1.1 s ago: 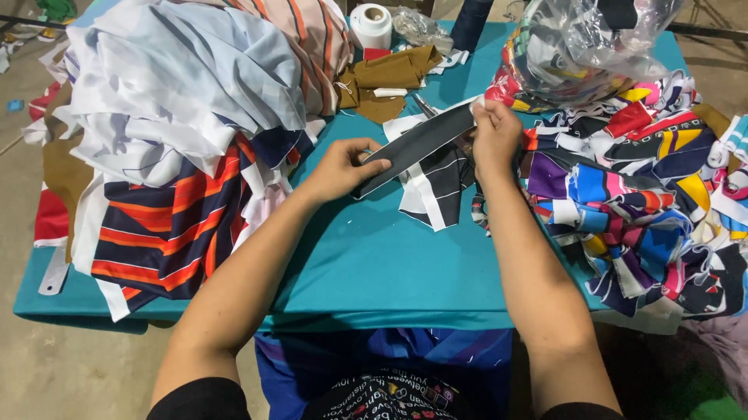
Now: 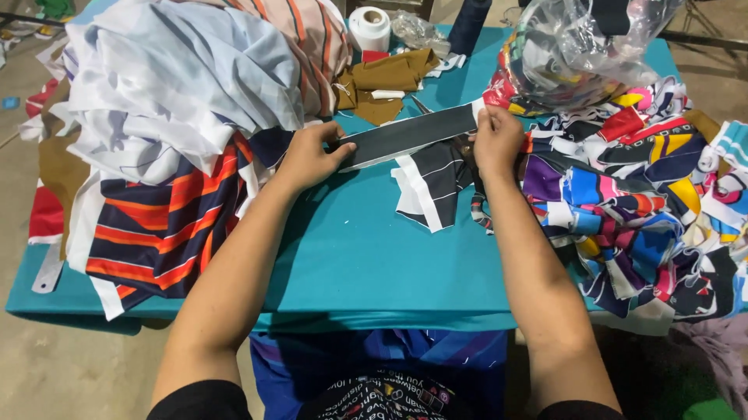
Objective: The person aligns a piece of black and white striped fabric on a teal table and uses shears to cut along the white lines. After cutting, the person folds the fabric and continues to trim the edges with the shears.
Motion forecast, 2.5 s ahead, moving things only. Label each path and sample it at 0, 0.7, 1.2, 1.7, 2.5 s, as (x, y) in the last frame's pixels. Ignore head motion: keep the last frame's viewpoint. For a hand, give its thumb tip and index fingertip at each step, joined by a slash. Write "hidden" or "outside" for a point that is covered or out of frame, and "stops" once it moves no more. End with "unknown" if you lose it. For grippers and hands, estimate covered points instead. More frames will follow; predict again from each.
black fabric strip with white edges: (409, 134) (413, 135) (409, 144) (417, 138) (405, 150)
left hand: (352, 146)/(345, 145) (348, 151)/(343, 146) (354, 159)/(350, 144) (352, 157)/(351, 141) (348, 185)/(338, 186)

